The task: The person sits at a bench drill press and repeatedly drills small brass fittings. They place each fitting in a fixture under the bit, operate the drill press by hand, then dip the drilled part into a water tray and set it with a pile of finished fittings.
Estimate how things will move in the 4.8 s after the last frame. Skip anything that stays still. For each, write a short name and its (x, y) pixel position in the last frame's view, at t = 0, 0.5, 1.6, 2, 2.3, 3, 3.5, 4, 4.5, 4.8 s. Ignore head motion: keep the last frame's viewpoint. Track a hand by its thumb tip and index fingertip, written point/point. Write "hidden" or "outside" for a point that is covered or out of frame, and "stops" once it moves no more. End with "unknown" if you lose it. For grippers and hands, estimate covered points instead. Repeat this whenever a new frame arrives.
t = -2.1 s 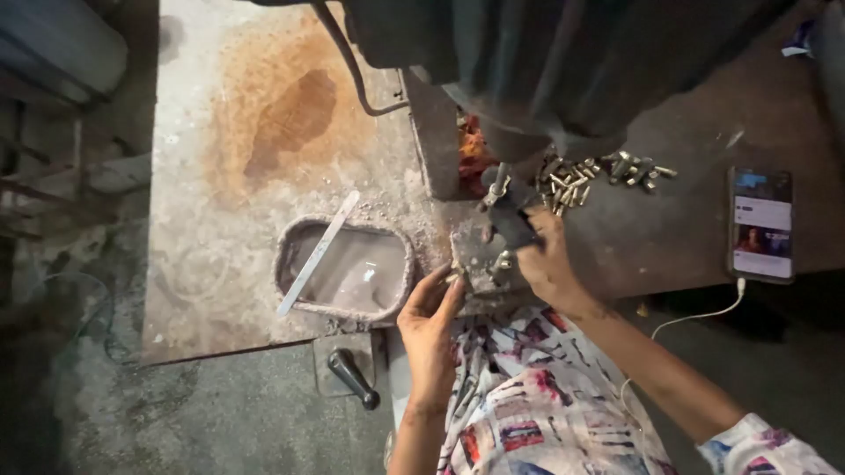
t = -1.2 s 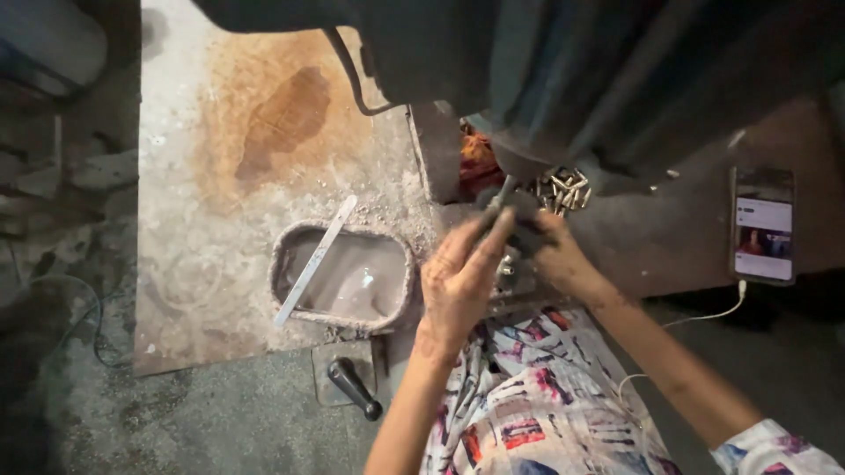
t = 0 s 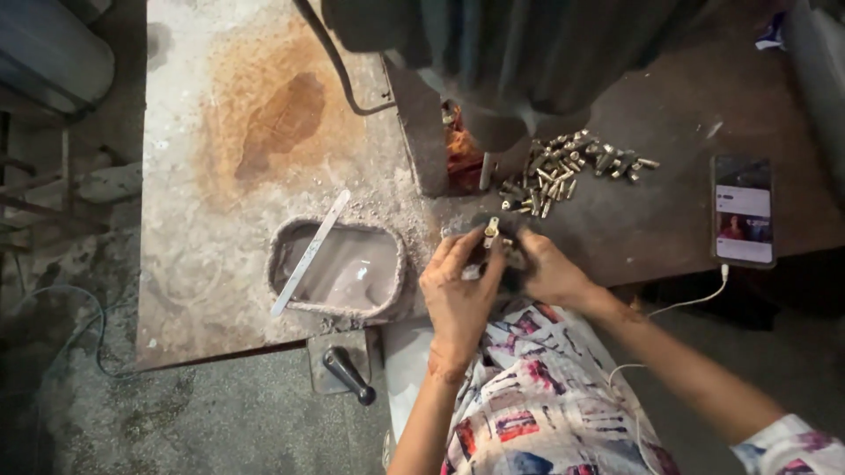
small brass fitting: (491, 232) (480, 199) (464, 203) (471, 183) (475, 184) (465, 190) (489, 186) (491, 190) (483, 193) (477, 192)
small brass fitting: hidden hidden hidden (550, 304) (530, 291) (480, 261) stops
small brass pin: hidden hidden hidden hidden hidden (493, 218) (351, 289) (401, 294) (448, 299) (473, 282)
left hand: (498, 245)/(483, 228) (445, 267)/(423, 238) (589, 189)/(606, 168) (538, 300)/(542, 289) (505, 287)/(523, 252) (535, 254)/(530, 244) (351, 315)/(361, 299) (369, 309)/(374, 304) (448, 318)/(444, 305) (478, 300)/(470, 287)
right hand: (500, 274)/(491, 233) (456, 206)/(452, 186) (445, 218)/(440, 183) (450, 211)/(448, 213) (446, 221)/(433, 217) (435, 222)/(425, 211) (463, 169)/(475, 165) (460, 189)/(464, 167) (457, 186)/(455, 173) (443, 184)/(441, 171)

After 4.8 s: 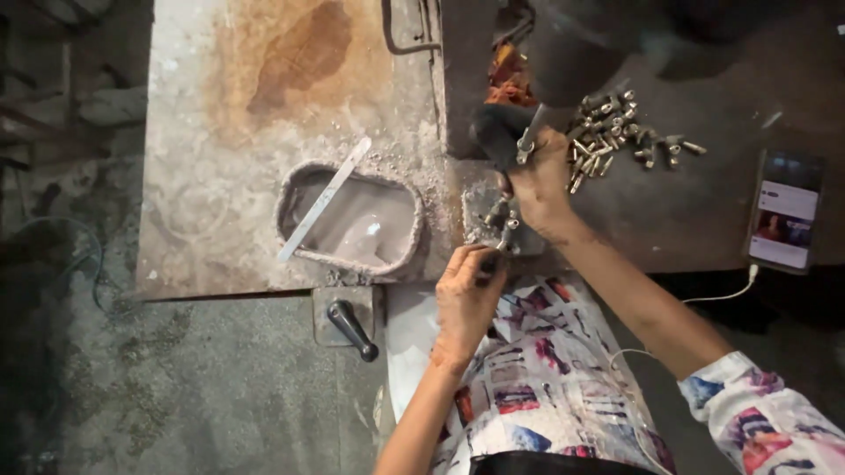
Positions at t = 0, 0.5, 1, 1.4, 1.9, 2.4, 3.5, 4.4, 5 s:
flat metal strip: (325, 198) (325, 198) (325, 198) (325, 198) (325, 198) (325, 198) (324, 190) (346, 234) (332, 269)
small brass fitting: (524, 148) (525, 143) (522, 152) (522, 172) (640, 131) hidden hidden hidden hidden
left hand: (504, 265)/(498, 250) (493, 220)/(494, 191) (482, 244)/(471, 217) (510, 194)/(518, 159) (497, 214)/(495, 188) (503, 252)/(506, 231) (306, 231)/(298, 202) (325, 259)/(346, 228) (279, 266)/(317, 252)
right hand: (487, 135)/(486, 121) (486, 141)/(481, 124) (484, 135)/(482, 122) (503, 175)/(498, 168) (640, 188)/(616, 172) (580, 222)/(589, 165) (468, 275)/(469, 209) (433, 238)/(433, 206) (438, 245)/(437, 209)

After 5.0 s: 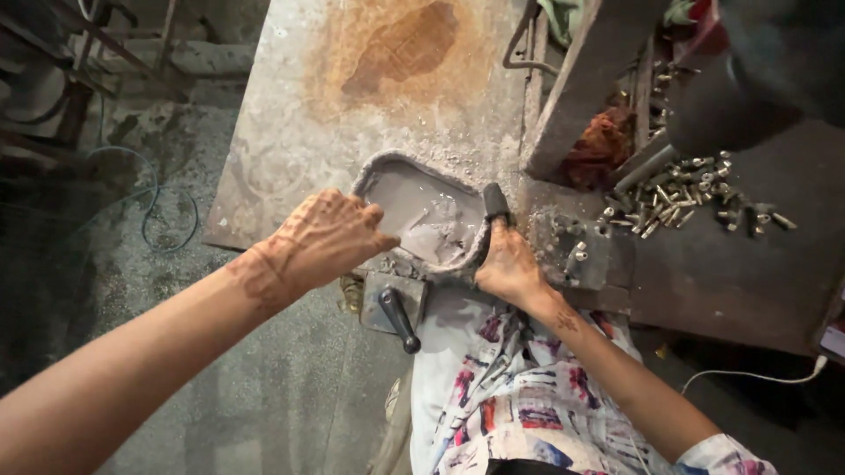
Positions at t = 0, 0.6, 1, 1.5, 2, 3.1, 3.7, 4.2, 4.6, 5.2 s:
flat metal strip: (401, 251) (439, 244) (432, 206) (407, 205) (418, 246) (436, 240) (417, 232) (420, 224) (418, 236) (434, 215)
left hand: (359, 235)/(394, 231) (419, 273)/(438, 237) (397, 241)/(418, 204) (369, 225)/(401, 210) (373, 234)/(413, 227) (407, 260)/(435, 227) (400, 276)/(425, 235) (387, 245)/(415, 227) (381, 235)/(411, 224) (398, 231)/(426, 215)

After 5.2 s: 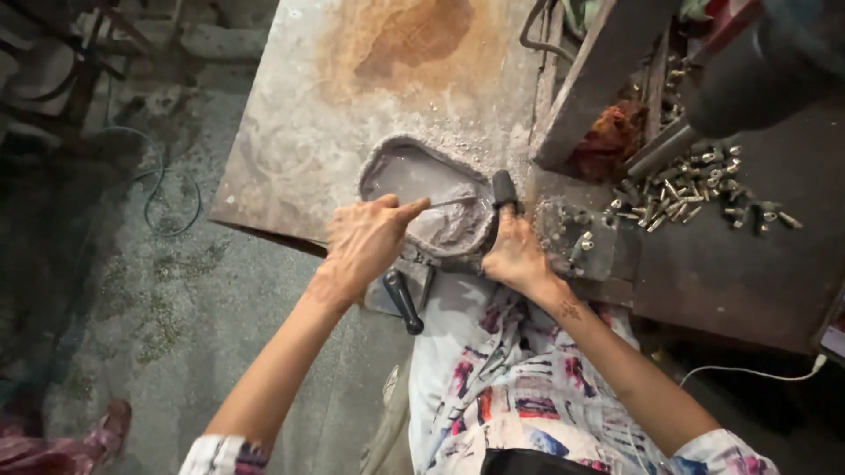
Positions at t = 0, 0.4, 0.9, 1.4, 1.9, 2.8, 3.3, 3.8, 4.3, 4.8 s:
flat metal strip: (436, 203) (432, 201) (432, 204) (400, 228) (441, 213) (417, 233) (404, 225) (437, 194) stops
small brass fitting: (585, 241) (585, 241) (585, 241) (585, 241) (585, 241) (585, 241) (585, 241) (606, 207) (628, 170) (619, 164)
left hand: (399, 218)/(429, 204) (391, 213)/(423, 206) (388, 207)/(420, 199) (358, 196)/(390, 212) (405, 226)/(435, 207) (378, 242)/(413, 234) (383, 259)/(395, 221) (477, 243)/(492, 211) (626, 191)/(629, 161) (594, 175)/(599, 146)
right hand: (489, 246)/(504, 210) (474, 247)/(500, 206) (484, 247)/(506, 202) (485, 246)/(503, 202) (479, 243)/(501, 206) (479, 247)/(502, 200) (482, 243)/(499, 205) (598, 256)/(586, 251) (609, 216)/(604, 188) (626, 200)/(613, 173)

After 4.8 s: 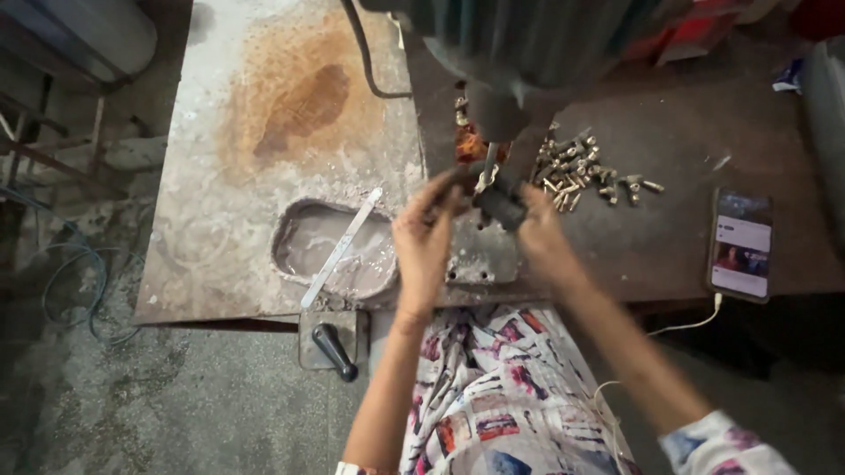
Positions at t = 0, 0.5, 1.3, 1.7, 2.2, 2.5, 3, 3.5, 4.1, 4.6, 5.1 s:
small brass fitting: hidden hidden (533, 233) (511, 282) (483, 248) stops
small brass pin: hidden hidden hidden hidden hidden hidden (565, 276) (496, 273) (410, 268) (472, 274) hidden
left hand: (462, 195)/(458, 170) (489, 199)/(485, 181) (521, 227)/(522, 224) (491, 271)/(491, 272) (482, 283)/(490, 263) (534, 239)/(533, 226) (549, 300)/(548, 289) (370, 282)/(376, 268) (404, 282)/(402, 271) (478, 293)/(469, 282) (464, 272)/(459, 259)
right hand: (508, 207)/(492, 185) (513, 195)/(492, 178) (514, 187)/(487, 182) (502, 188)/(479, 180) (502, 189)/(486, 179) (503, 193)/(484, 180) (510, 208)/(491, 184) (499, 215)/(485, 192) (505, 207)/(489, 182) (493, 213)/(481, 184) (501, 222)/(476, 187)

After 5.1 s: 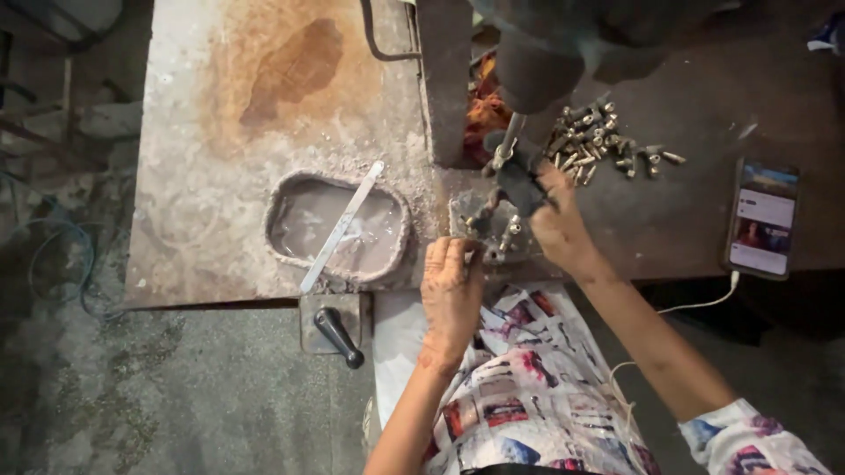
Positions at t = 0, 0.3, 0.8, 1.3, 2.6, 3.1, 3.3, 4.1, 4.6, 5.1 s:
small brass fitting: (512, 228) (512, 228) (512, 228) (512, 228) (509, 158) (499, 160) (495, 161) (481, 164) (502, 154) (510, 163)
left hand: (480, 258)/(475, 244) (486, 232)/(485, 205) (461, 259)/(447, 240) (492, 195)/(492, 157) (506, 181)/(499, 148) (571, 254)/(578, 233) (611, 181)/(618, 167) (539, 228)/(544, 210) (496, 297)/(501, 275) (387, 263)/(391, 252)
right hand: (524, 206)/(496, 167) (523, 196)/(503, 165) (525, 204)/(496, 161) (519, 201)/(509, 178) (513, 195)/(508, 168) (511, 232)/(514, 191) (506, 232)/(503, 190) (520, 177)/(502, 153) (528, 206)/(524, 175) (513, 207)/(506, 174)

